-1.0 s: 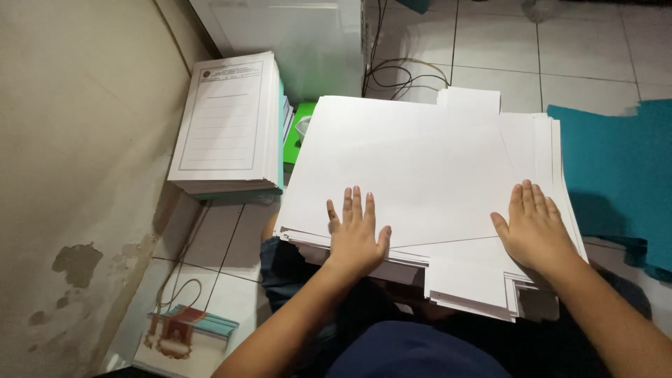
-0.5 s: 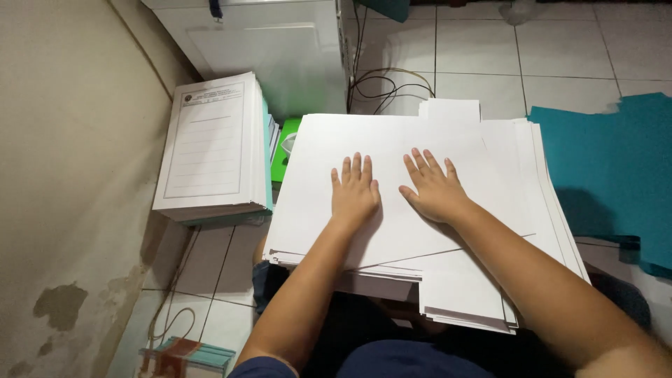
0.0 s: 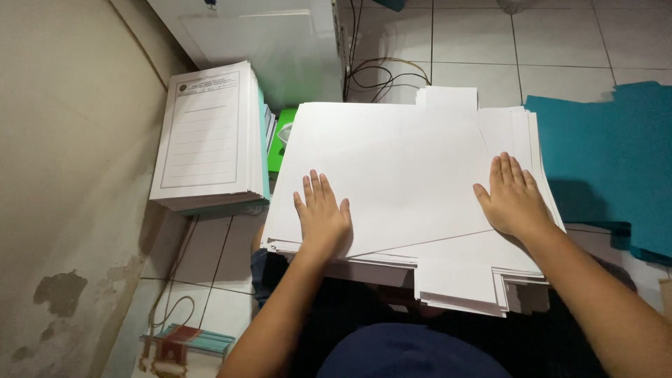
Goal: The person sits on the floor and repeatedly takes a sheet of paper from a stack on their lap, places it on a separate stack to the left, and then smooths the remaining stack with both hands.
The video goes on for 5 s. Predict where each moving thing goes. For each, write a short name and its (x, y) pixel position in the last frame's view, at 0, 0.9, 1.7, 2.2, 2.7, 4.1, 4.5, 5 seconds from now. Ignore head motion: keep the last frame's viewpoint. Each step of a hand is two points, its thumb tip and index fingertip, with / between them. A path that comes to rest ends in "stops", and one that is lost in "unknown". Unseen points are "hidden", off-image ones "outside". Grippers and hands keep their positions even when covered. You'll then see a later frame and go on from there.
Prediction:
white paper folder with printed cover: (388, 178) (387, 176) (385, 179) (393, 179) (460, 170) (201, 127) (203, 126) (207, 131)
left hand: (344, 200)/(324, 179) (339, 182)/(324, 160) (360, 242)/(355, 214) (370, 256)/(354, 221) (325, 245)/(336, 227) (176, 193)/(153, 175) (180, 189)/(152, 172) (402, 249)/(404, 239)
right hand: (475, 184)/(496, 163) (401, 181)/(415, 154) (472, 210)/(495, 186) (504, 195)/(524, 190) (566, 164)/(552, 137) (220, 197)/(231, 145) (216, 188)/(229, 143) (423, 221)/(422, 219)

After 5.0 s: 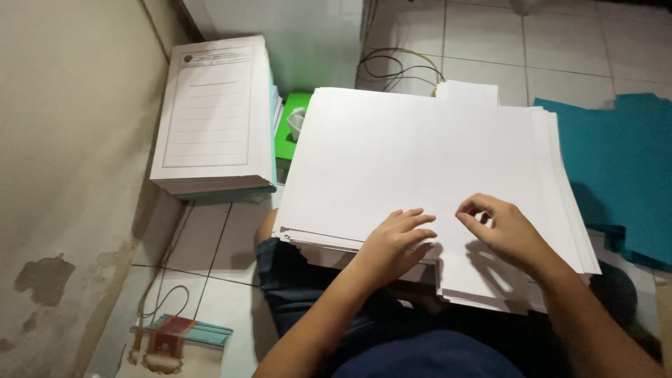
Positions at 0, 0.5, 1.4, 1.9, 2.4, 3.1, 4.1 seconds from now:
white die-cut paper sheet with flaps: (420, 173) (447, 180) (445, 178) (444, 182) (439, 177) (438, 183) (432, 179)
left hand: (431, 247)/(434, 236) (459, 304)/(468, 253) (444, 269)/(461, 235) (460, 254)/(464, 224) (461, 252)/(466, 227) (466, 262)/(460, 225) (452, 250)/(460, 226)
right hand: (454, 219)/(452, 217) (485, 307)/(476, 266) (500, 285)/(487, 259) (484, 256)/(503, 220) (464, 246)/(487, 214) (474, 246)/(482, 214) (486, 264)/(488, 233)

